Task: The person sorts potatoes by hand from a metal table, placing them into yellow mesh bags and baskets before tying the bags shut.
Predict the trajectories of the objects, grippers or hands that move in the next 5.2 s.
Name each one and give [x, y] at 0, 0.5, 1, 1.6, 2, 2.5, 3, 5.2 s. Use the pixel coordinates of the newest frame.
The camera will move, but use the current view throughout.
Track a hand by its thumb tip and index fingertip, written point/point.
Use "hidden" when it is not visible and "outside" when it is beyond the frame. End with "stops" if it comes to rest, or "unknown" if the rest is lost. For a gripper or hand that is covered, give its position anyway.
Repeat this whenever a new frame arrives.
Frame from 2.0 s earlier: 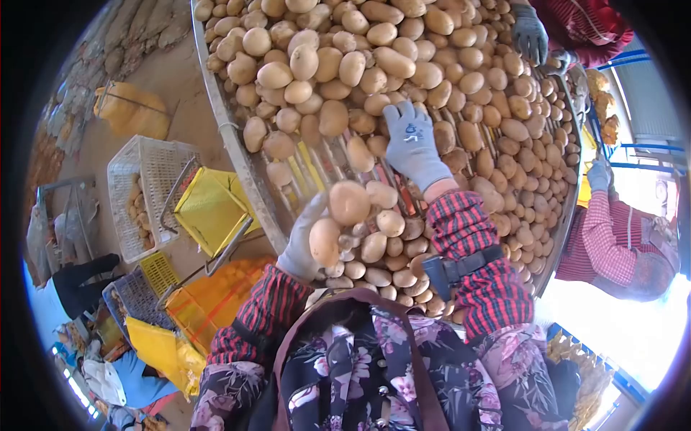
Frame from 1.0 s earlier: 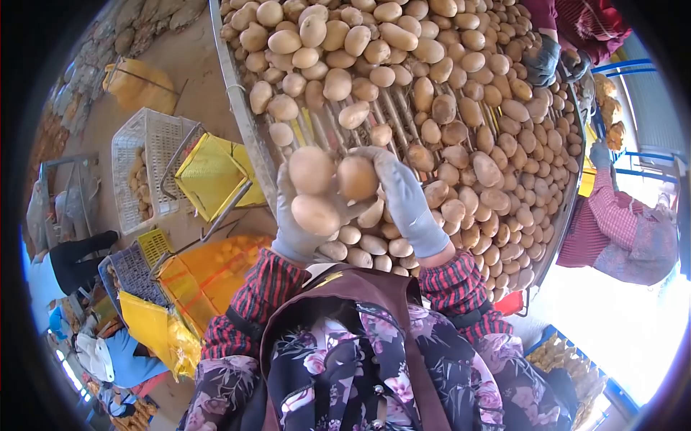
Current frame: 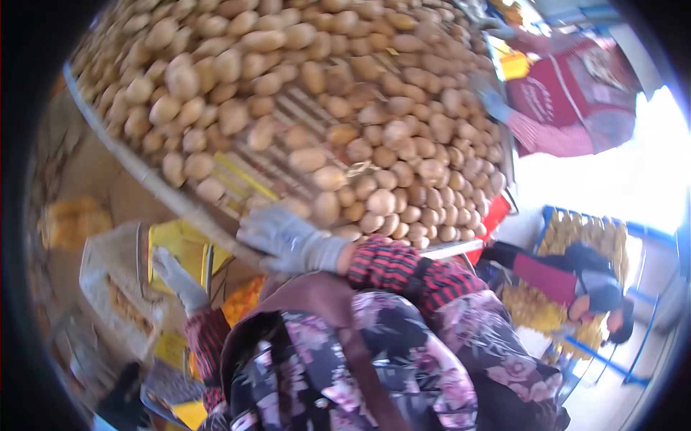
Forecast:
handful of potatoes: hidden hidden hidden [391, 176] [375, 164] [370, 168] [346, 175] [253, 388]
tan potato: hidden hidden hidden [445, 113] [420, 130] [385, 171] [361, 177] hidden
left hand: [166, 250]/[161, 243] [354, 218]/[366, 181] [417, 152]/[427, 133] [402, 164]/[404, 152] [356, 146]/[386, 142] [356, 134]/[379, 137] [320, 148]/[354, 149] [245, 401]/[240, 387]
right hand: [264, 259]/[245, 237] [369, 219]/[368, 187] [445, 168]/[454, 147] [440, 127]/[441, 108] [420, 145]/[421, 116] [422, 136]/[423, 124] [393, 112]/[389, 104] [233, 373]/[223, 368]

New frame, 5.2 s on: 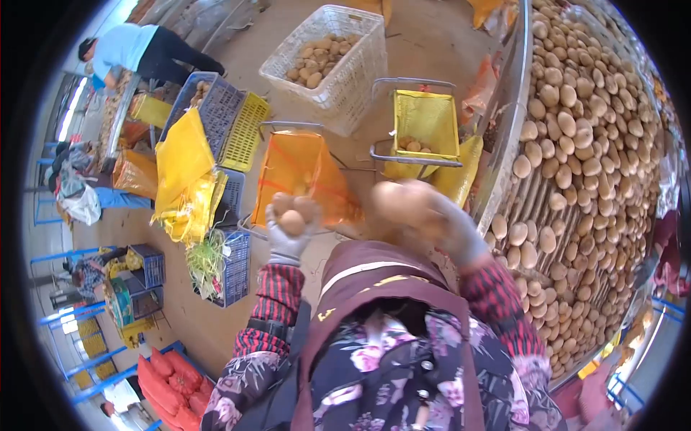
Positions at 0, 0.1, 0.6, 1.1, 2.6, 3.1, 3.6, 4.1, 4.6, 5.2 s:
handful of potatoes: [293, 213] [279, 208] hidden hidden hidden hidden hidden hidden hidden hidden
handful of potatoes: [408, 206] [346, 189] hidden hidden hidden hidden hidden hidden hidden hidden
handful of potatoes: hidden hidden hidden [542, 270] [525, 269] [468, 230] [279, 199] hidden hidden hidden
round potato: hidden hidden hidden hidden [562, 320] [573, 301] hidden hidden hidden hidden
left hand: [270, 203]/[289, 196] [256, 206]/[275, 200] [465, 201]/[473, 182] [553, 264]/[554, 261] [533, 241]/[538, 259] [446, 190]/[480, 207] [279, 198]/[293, 195] [496, 339]/[518, 342] [539, 319]/[551, 319] [556, 301]/[557, 303]
right hand: [431, 205]/[411, 187] [342, 186]/[328, 183] [493, 288]/[511, 274] [541, 316]/[546, 312] [564, 316]/[571, 307] [573, 292]/[577, 277] [401, 216]/[401, 199] [501, 357]/[521, 354] [525, 347]/[537, 347] [553, 351]/[560, 341]

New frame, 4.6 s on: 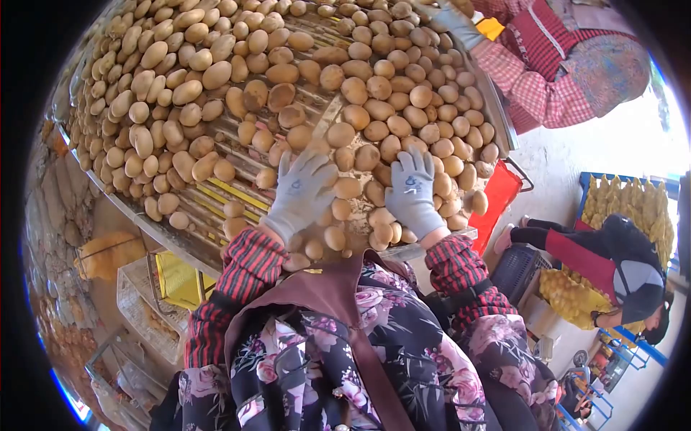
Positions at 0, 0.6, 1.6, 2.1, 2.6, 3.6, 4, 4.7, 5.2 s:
handful of potatoes: hidden hidden hidden hidden [315, 220] [260, 172] [246, 194] [212, 238] [238, 377]
left hand: [333, 190]/[337, 166] [256, 238]/[270, 220] [301, 265]/[298, 229] [257, 212]/[236, 193] [304, 184]/[319, 194] [218, 171]/[264, 147] [205, 194]/[239, 172] [175, 251]/[207, 212] [231, 394]/[225, 371]
right hand: [390, 187]/[396, 166] [355, 206]/[343, 185] [385, 222]/[381, 193] [359, 186]/[359, 161] [407, 155]/[413, 134] [314, 96]/[314, 75] [355, 71]/[357, 64] [367, 49]/[375, 43] [181, 342]/[190, 345]

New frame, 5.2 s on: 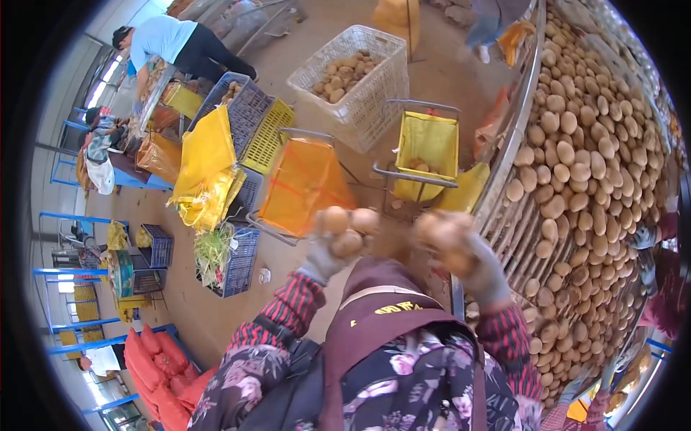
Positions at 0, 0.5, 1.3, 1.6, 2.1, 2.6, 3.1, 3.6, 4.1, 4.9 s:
round blemished potato: hidden hidden hidden hidden [561, 321] [534, 324] [525, 289] [531, 319] [526, 317] [530, 256]
oval blemished potato: hidden hidden hidden hidden hidden hidden hidden [550, 327] [540, 328] [549, 255]
left hand: [317, 209]/[354, 211] [331, 178]/[331, 168] [568, 309]/[580, 299] [542, 326]/[555, 325] [570, 327]/[572, 322] [543, 310]/[543, 317] [539, 288]/[536, 289] [555, 311]/[546, 325] [549, 312]/[540, 329] [547, 237]/[556, 258]
right hand: [477, 229]/[446, 218] [456, 240]/[479, 216] [577, 333]/[588, 334] [552, 356]/[563, 356] [546, 318]/[571, 316] [553, 315]/[552, 311] [524, 337]/[531, 336] [538, 326]/[560, 323] [567, 330]/[567, 317] [579, 324]/[577, 311]

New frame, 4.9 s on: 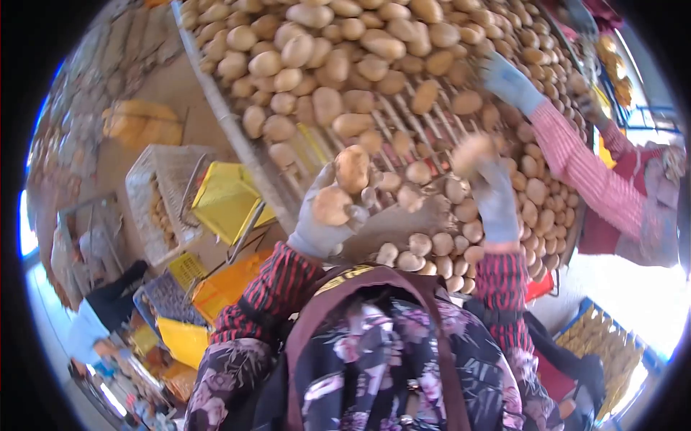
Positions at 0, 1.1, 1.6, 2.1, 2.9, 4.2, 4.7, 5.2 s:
scarred brown potato: [473, 154] [405, 262] [375, 261] hidden hidden hidden hidden hidden
brown potato: hidden hidden hidden hidden [300, 154] [226, 325] [203, 219] hidden
left hand: [327, 163]/[364, 159] [383, 207]/[388, 197] [352, 237]/[387, 224] [217, 186]/[217, 177] [286, 141]/[316, 130] [213, 325]/[215, 316] [190, 236]/[201, 220] [291, 72]/[277, 46]
right hand: [486, 159]/[472, 142] [391, 284]/[406, 231] [388, 239]/[386, 222] [325, 114]/[328, 93] [356, 45]/[361, 24] [402, 177]/[401, 160] [387, 202]/[388, 179] [396, 132]/[402, 112]

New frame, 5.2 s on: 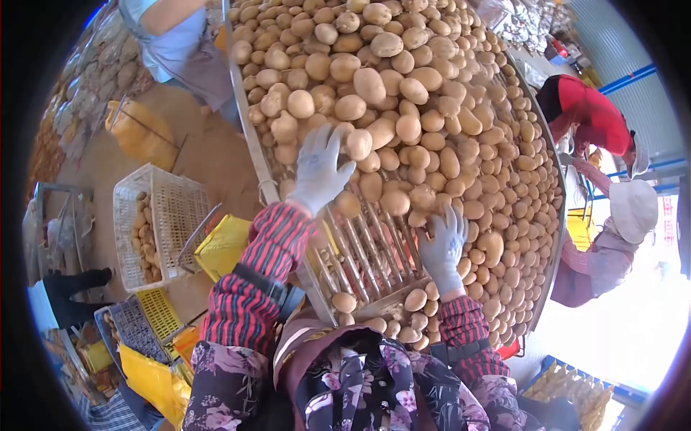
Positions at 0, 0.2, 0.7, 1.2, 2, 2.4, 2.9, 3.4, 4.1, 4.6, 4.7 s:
large oblong potato: hidden hidden hidden [423, 234] [335, 303] [363, 281] [313, 303] hidden hidden hidden hidden
large oblong potato: hidden hidden hidden hidden [442, 260] [475, 277] [339, 287] hidden hidden hidden hidden
smooth tan potato: hidden hidden hidden hidden hidden hidden hidden hidden [396, 288] [335, 282] [337, 284]
round potato: hidden hidden hidden hidden [392, 219] [392, 219] [392, 219] [392, 219] [392, 219] [391, 215] [383, 238]
left hand: [348, 161]/[343, 132] [351, 175]/[355, 144] [383, 166]/[390, 141] [414, 226]/[434, 230] [353, 304]/[347, 287] [362, 256]/[372, 268] [332, 282]/[340, 271] [216, 235]/[218, 228] [399, 271]/[409, 280] [331, 254]/[351, 250] [338, 246]/[363, 244]
right hand: [419, 231]/[428, 216] [399, 172]/[405, 151] [391, 190]/[402, 166] [428, 258]/[456, 207] [447, 271]/[451, 249] [500, 274]/[483, 258] [410, 275]/[411, 261] [449, 264]/[453, 261] [410, 268]/[407, 262] [382, 225]/[393, 197] [388, 246]/[391, 211]

